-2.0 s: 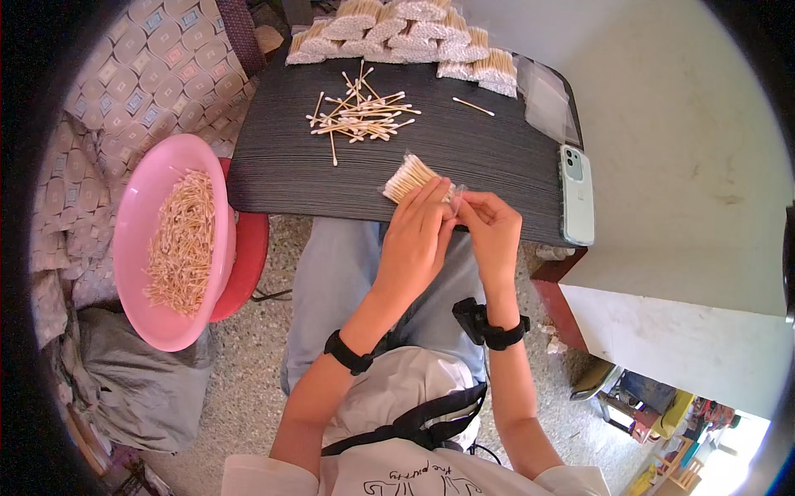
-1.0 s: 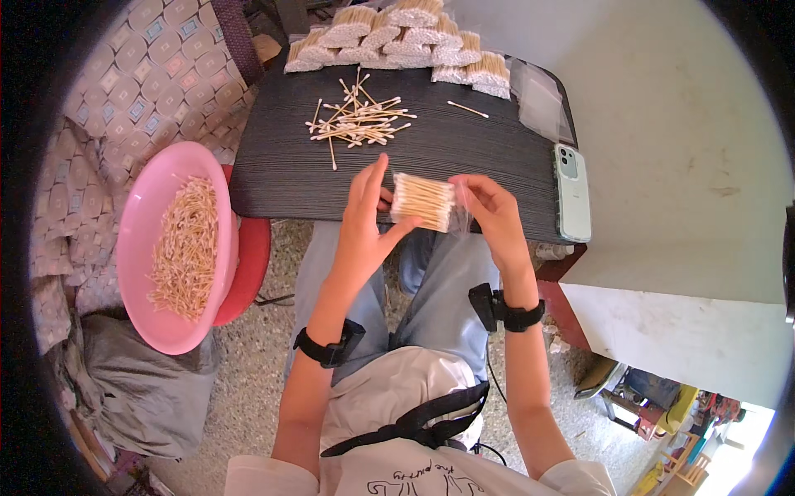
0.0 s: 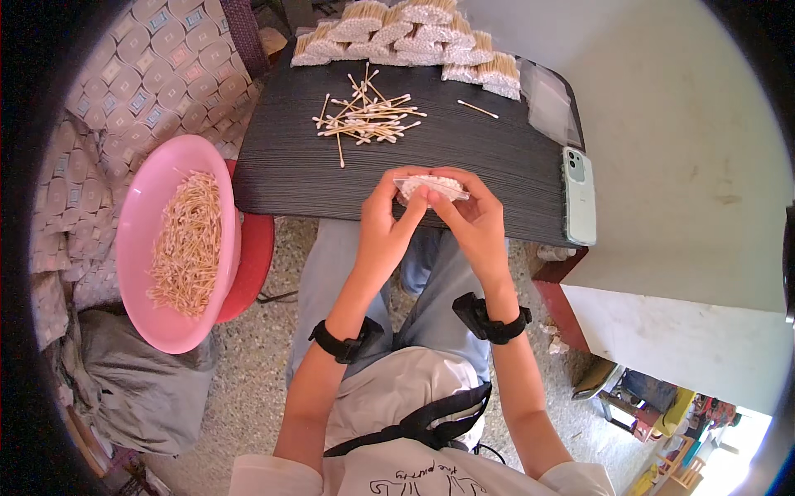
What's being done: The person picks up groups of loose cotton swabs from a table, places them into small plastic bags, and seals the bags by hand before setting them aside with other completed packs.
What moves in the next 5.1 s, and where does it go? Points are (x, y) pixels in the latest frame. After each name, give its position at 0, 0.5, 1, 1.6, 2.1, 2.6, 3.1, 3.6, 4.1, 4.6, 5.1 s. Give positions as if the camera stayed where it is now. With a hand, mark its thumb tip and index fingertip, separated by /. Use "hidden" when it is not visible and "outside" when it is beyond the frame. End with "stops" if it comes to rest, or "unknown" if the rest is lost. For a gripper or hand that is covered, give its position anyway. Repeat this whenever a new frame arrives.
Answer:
clear bag of cotton swabs: (430, 191) (432, 216) (436, 256) (438, 271) (444, 274) (444, 274) (444, 271) (438, 275) (441, 286) (436, 294) (437, 296)
left hand: (425, 188)/(425, 174) (419, 185)/(425, 176) (423, 232)/(428, 229) (437, 248)/(437, 245) (441, 259)/(439, 252) (440, 259)/(443, 251) (433, 256)/(432, 250) (444, 268)/(438, 259) (441, 269)/(438, 260) (437, 267)/(441, 261) (433, 262)/(439, 260)
right hand: (431, 196)/(434, 174) (459, 201)/(457, 187) (473, 234)/(472, 224) (462, 248)/(461, 240) (464, 249)/(469, 242) (454, 263)/(459, 255) (457, 261)/(461, 253) (451, 269)/(458, 262) (454, 269)/(460, 263) (459, 263)/(463, 266) (470, 255)/(464, 257)

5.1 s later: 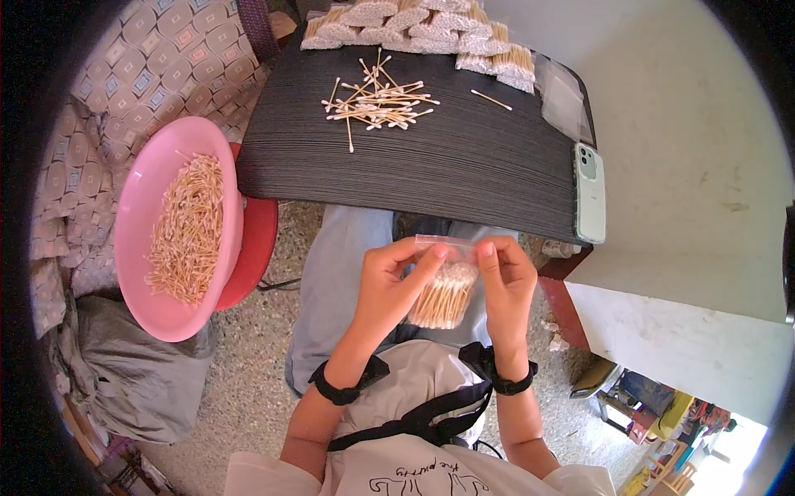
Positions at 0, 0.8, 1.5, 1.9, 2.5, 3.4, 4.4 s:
clear bag of cotton swabs: (445, 288) (447, 254) (446, 262) (558, 150) (533, 49) (508, 45) (502, 40)
left hand: (443, 252)/(448, 251) (440, 240)/(453, 237) (428, 242)/(434, 236) (386, 251)/(384, 236) (395, 250)/(400, 246) stops
right hand: (480, 247)/(474, 249) (453, 253)/(459, 242) (433, 284)/(453, 236) (562, 147)/(561, 136) (531, 40)/(536, 48) (512, 41)/(527, 48) (500, 55)/(504, 31)

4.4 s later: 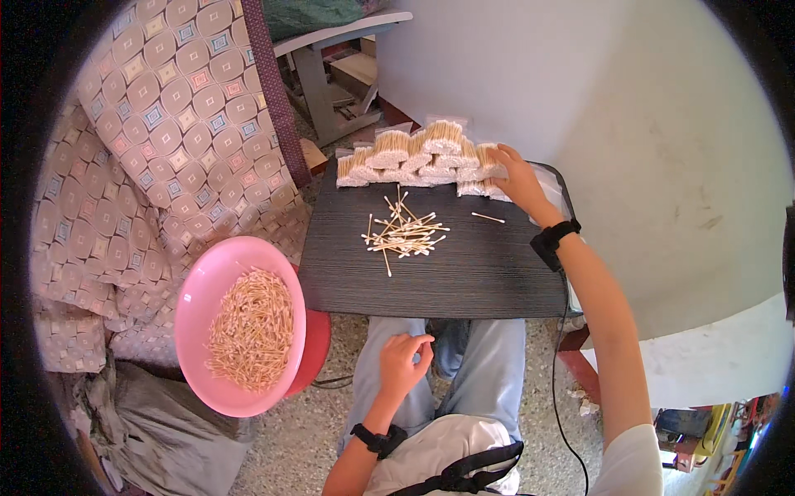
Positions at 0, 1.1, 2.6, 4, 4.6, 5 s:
right hand: (489, 173)/(489, 151) (481, 202)/(474, 150) (500, 193)/(501, 150) (485, 194)/(494, 131) (482, 185)/(487, 141) (487, 175)/(488, 137)

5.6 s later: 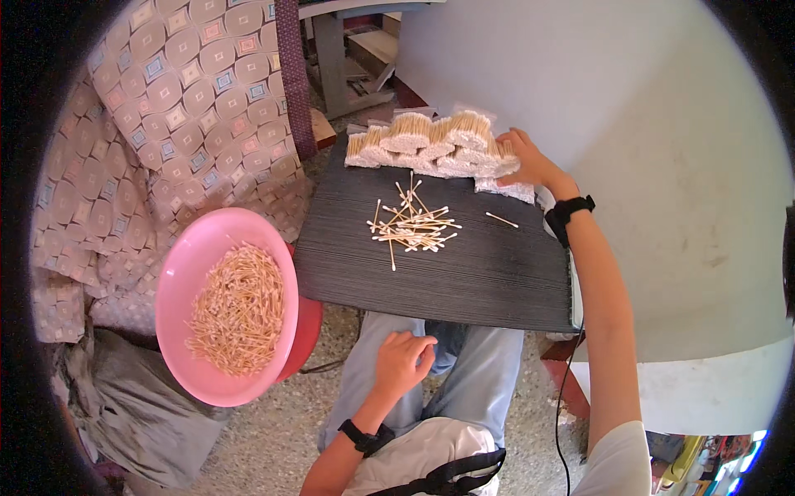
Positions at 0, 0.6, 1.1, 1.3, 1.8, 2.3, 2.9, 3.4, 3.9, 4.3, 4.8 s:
clear bag of cotton swabs: (504, 157) (496, 157) (503, 152) (495, 151) (485, 155) hidden hidden hidden hidden hidden hidden
left hand: (431, 347)/(434, 344) (432, 349)/(436, 344) (432, 348)/(435, 343) (431, 348)/(433, 343) (432, 348)/(435, 343) (437, 350)/(440, 344) (499, 233)/(470, 199) (486, 200)/(464, 185) (484, 188)/(448, 180) (467, 185)/(441, 175) (462, 179)/(436, 176)
right hand: (500, 182)/(496, 132) (495, 183)/(495, 139) (500, 184)/(505, 134) (485, 183)/(493, 121) (475, 175)/(485, 125) (497, 126)/(498, 117) (478, 139)/(477, 137) (469, 139)/(467, 138) (477, 139)/(475, 139) (475, 132)/(467, 124) (478, 143)/(472, 131)

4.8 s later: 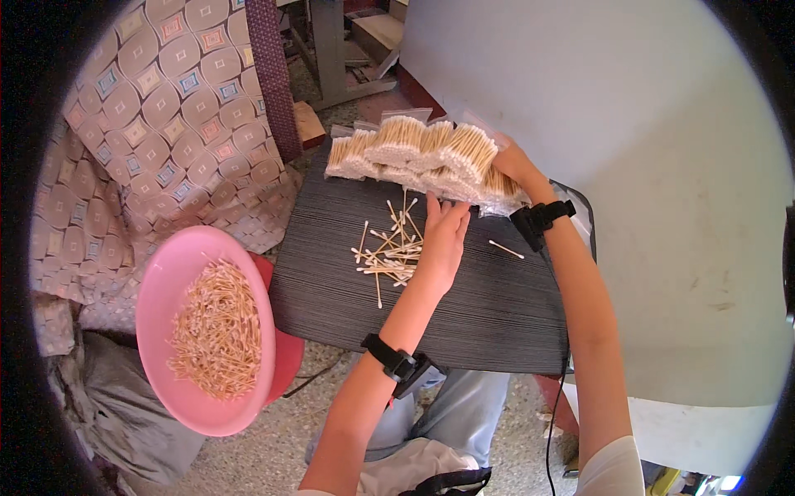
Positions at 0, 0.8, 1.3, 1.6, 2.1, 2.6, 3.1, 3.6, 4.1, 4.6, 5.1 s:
clear bag of cotton swabs: (471, 150) (463, 147) (502, 119) (504, 168) (528, 178) stops
left hand: (459, 200)/(430, 190) (489, 195)/(455, 177) (507, 236)/(479, 187) (486, 278)/(491, 260) (436, 378)/(443, 372) (412, 395)/(417, 395) (403, 389)/(407, 390) (401, 389)/(406, 389) (401, 389)/(405, 390) (396, 390)/(402, 389) (393, 387)/(399, 386)
right hand: (480, 151)/(475, 135) (451, 173)/(447, 120) (484, 142)/(486, 102) (497, 189)/(495, 139) (513, 169)/(520, 128) (542, 256)/(560, 216) (440, 158)/(431, 125) (434, 149)/(441, 147) (414, 162)/(425, 144) (391, 260)/(375, 219) (548, 258)/(557, 244)

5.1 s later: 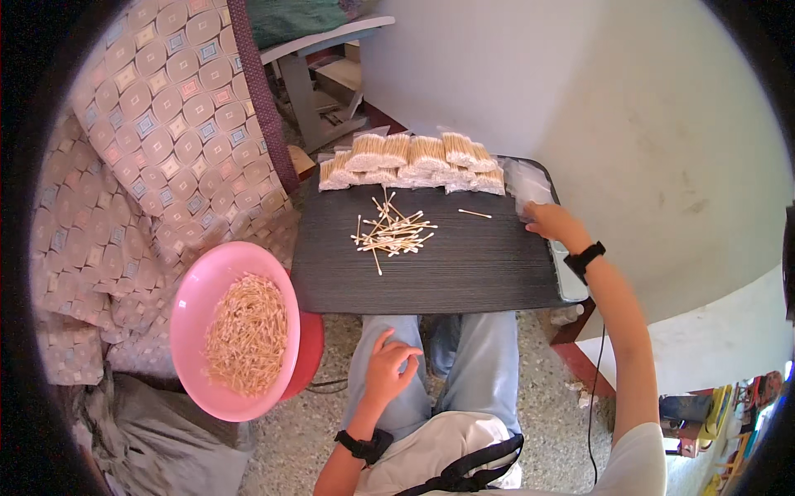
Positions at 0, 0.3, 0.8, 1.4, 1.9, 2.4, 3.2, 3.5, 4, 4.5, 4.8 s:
empty clear zip bag: (533, 188) (539, 194) (487, 259) (438, 327) (447, 384) (455, 365) (430, 345) (443, 343) (448, 348) (444, 343) (450, 347)
left hand: (414, 356)/(418, 354) (417, 355)/(422, 353) (418, 356)/(423, 353) (427, 331)/(442, 326) (429, 355)/(433, 359) (439, 364)/(436, 368) (441, 372)/(429, 365) (433, 369)/(418, 360) (436, 365)/(428, 372) (431, 367)/(428, 360) (444, 369)/(444, 361)
right hand: (527, 219)/(531, 205) (540, 208)/(543, 208) (483, 294)/(481, 265) (473, 339)/(461, 329) (452, 368)/(447, 355) (462, 365)/(467, 350) (453, 380)/(453, 365) (463, 370)/(466, 355) (467, 367)/(471, 359) (465, 374)/(470, 363) (466, 374)/(469, 368)

